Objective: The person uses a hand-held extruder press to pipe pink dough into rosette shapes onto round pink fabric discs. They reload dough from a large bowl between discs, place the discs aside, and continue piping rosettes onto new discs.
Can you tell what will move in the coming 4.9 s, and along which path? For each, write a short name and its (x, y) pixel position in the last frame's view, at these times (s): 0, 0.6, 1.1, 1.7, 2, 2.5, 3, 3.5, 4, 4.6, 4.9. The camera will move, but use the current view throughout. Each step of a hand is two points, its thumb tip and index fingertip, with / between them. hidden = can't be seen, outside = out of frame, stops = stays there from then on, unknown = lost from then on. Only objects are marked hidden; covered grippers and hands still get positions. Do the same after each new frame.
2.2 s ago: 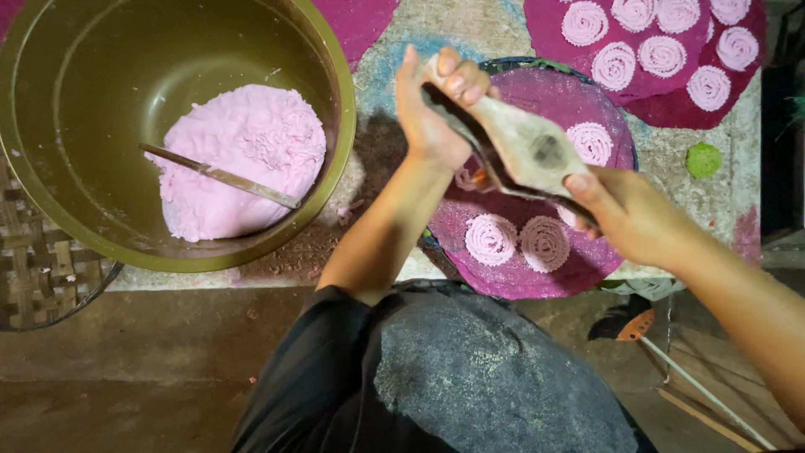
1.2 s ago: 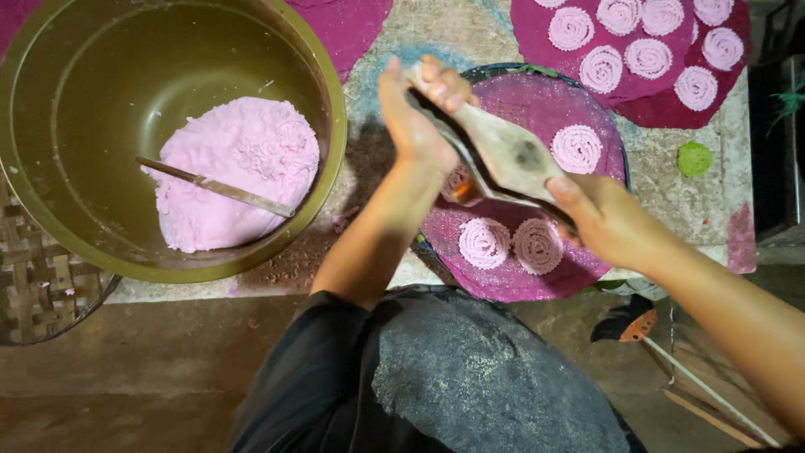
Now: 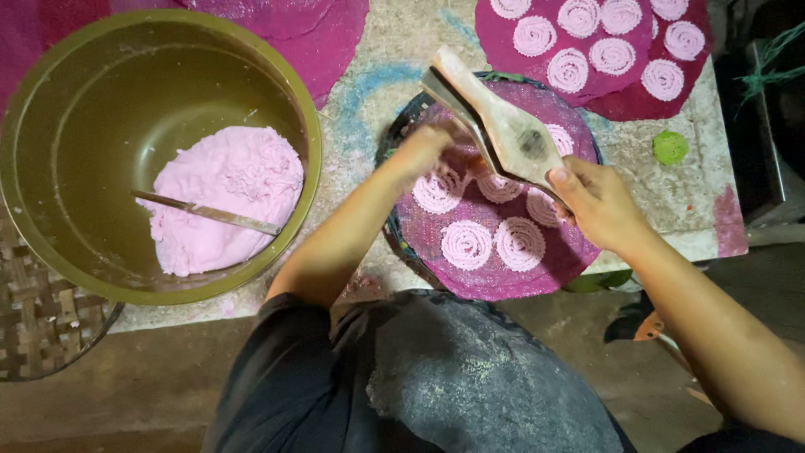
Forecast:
wooden dough extruder press: (509, 138) (531, 127) (585, 156) (466, 393) (292, 289) (145, 193) (52, 217) (58, 221) (116, 217) (141, 200) (105, 191)
thin wooden spatula: (206, 211) (206, 211) (206, 211) (206, 211) (206, 211) (206, 211) (172, 192) (278, 247) (173, 219) (133, 225) (103, 197)
left hand: (459, 136)/(478, 137) (439, 158)/(443, 147) (425, 169)/(450, 147) (496, 415)/(507, 368) (271, 293)/(281, 267) (164, 230)/(161, 218) (92, 222)/(39, 204) (92, 223)/(39, 201) (163, 239)/(123, 193) (179, 225)/(128, 183) (121, 206)/(98, 173)
right hand: (556, 171)/(552, 195) (568, 171)/(543, 187) (606, 217)/(568, 205) (565, 388)/(575, 351) (503, 371)/(506, 334) (163, 173)/(105, 134) (184, 200)/(162, 195) (292, 256)/(273, 248) (204, 220)/(186, 205) (161, 233)/(155, 220) (165, 190)/(143, 174)

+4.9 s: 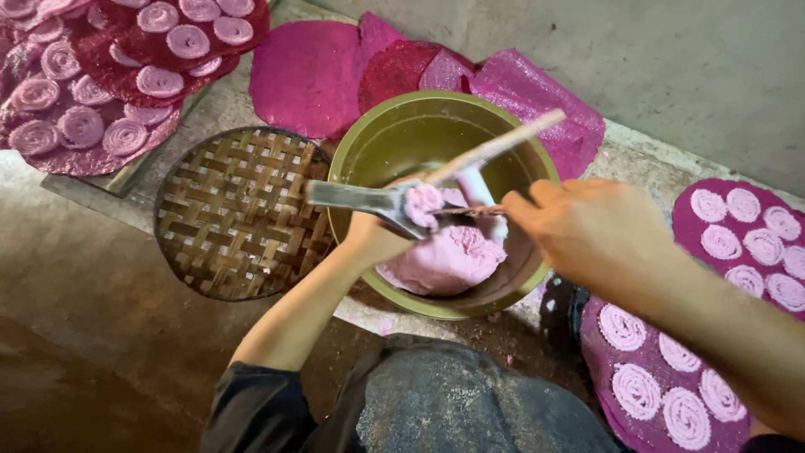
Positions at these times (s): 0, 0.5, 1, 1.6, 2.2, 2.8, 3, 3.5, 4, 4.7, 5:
wooden dough extruder press: (425, 199) (424, 203) (413, 168) (396, 148) (477, 216) (455, 250) (470, 229) (799, 396) outside (740, 392) (715, 353)
thin wooden spatula: (473, 210) (464, 211) (471, 203) (517, 209) (487, 217) (459, 225) stops
pink mesh disc with rosettes: (667, 359) (667, 359) (667, 359) (667, 359) (667, 359) (667, 359) (667, 359) (678, 355) (670, 360) (699, 368) (699, 368)
round black tray: (648, 346) (648, 346) (648, 346) (648, 346) (648, 346) (648, 346) (648, 346) (669, 345) (655, 358) (684, 362) (684, 362)
left hand: (429, 214)/(428, 185) (434, 229)/(431, 168) (420, 191)/(408, 159) (398, 170)/(397, 144) (457, 261)/(471, 237) (462, 283)/(472, 246) (463, 277)/(480, 220) (664, 281)/(667, 241) (603, 310)/(581, 278) (680, 283)/(741, 279) (656, 263)/(669, 258)
right hand: (545, 232)/(528, 213) (521, 230)/(520, 220) (482, 221)/(479, 195) (535, 222)/(516, 200) (550, 172)/(506, 118) (483, 277)/(481, 231) (519, 288)/(518, 207) outside/(733, 400) outside/(790, 448) (802, 449)/(696, 443) (769, 405)/(708, 420)

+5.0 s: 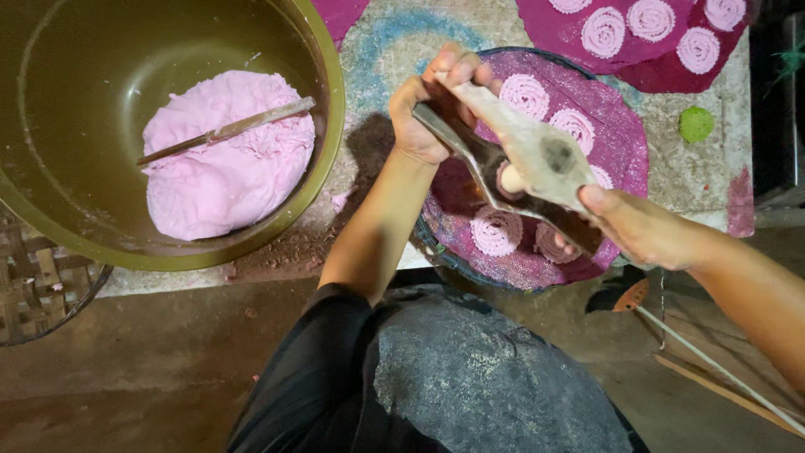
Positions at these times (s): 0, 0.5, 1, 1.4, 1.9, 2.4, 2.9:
wooden dough extruder press: (526, 161) (520, 140) (521, 135) (535, 142) (537, 151) (498, 157) (555, 130)
left hand: (427, 83)/(443, 69) (401, 44)/(439, 50) (405, 29)/(435, 30) (421, 35)/(454, 37) (422, 46)/(454, 51) (382, 45)/(415, 52) (469, 8)/(527, 13)
right hand: (588, 191)/(551, 223) (580, 176)/(558, 216) (578, 174)/(549, 208) (599, 173)/(572, 213) (598, 184)/(582, 237) (556, 189)/(544, 247) (610, 176)/(581, 209)

